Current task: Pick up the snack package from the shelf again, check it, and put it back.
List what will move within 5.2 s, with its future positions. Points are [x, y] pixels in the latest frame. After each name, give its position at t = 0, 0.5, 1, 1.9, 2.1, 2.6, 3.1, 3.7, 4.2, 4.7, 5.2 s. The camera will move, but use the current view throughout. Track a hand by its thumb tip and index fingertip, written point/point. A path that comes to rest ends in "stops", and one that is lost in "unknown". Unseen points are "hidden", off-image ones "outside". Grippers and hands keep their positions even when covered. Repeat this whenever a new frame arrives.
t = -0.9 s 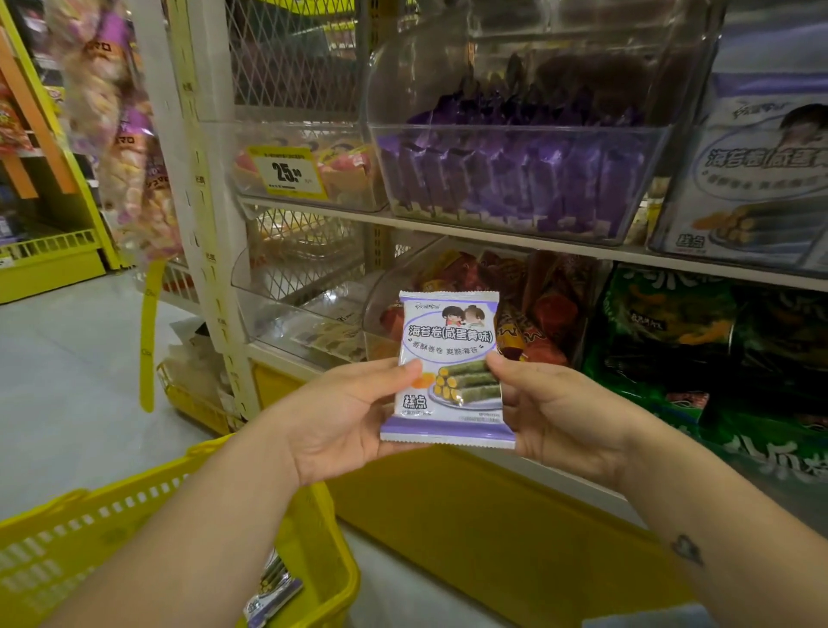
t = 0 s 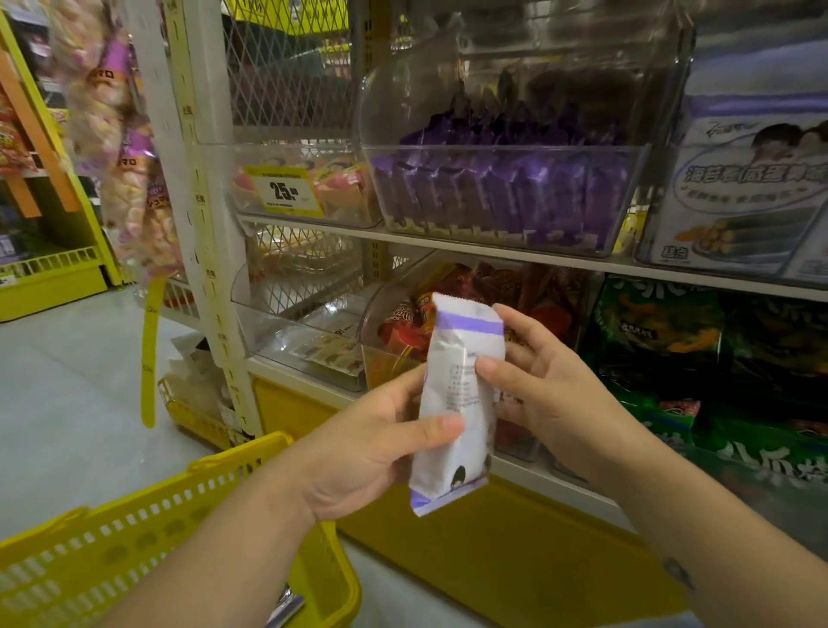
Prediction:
white and purple seaweed roll snack package: [455, 401] [444, 386] [411, 350] [433, 362] [432, 380] [441, 376] [452, 361] [492, 346] hidden outside outside
left hand: [466, 427]/[485, 369] [403, 350]/[416, 314] [360, 333]/[378, 314] [423, 367]/[374, 300] [399, 367]/[393, 323] [403, 370]/[398, 323] [468, 402]/[409, 310] [455, 332]/[483, 311] outside outside outside
right hand: [479, 367]/[481, 305] [461, 376]/[461, 282] [466, 379]/[447, 328] [442, 390]/[452, 345] [428, 412]/[430, 330] [444, 392]/[428, 336] [456, 373]/[465, 319] [520, 411]/[534, 273] unknown

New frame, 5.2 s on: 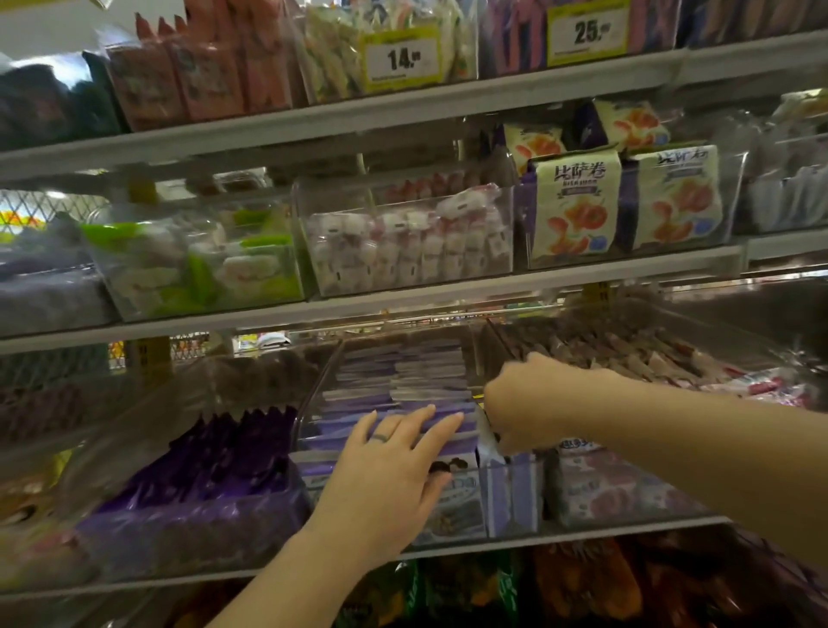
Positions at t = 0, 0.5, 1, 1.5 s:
left hand: [452, 461]/[456, 395] [444, 458]/[448, 397] [367, 460]/[371, 399] [345, 415]/[361, 411]
right hand: [492, 436]/[509, 423] [491, 484]/[471, 445] [442, 449]/[437, 424] [418, 433]/[397, 397]

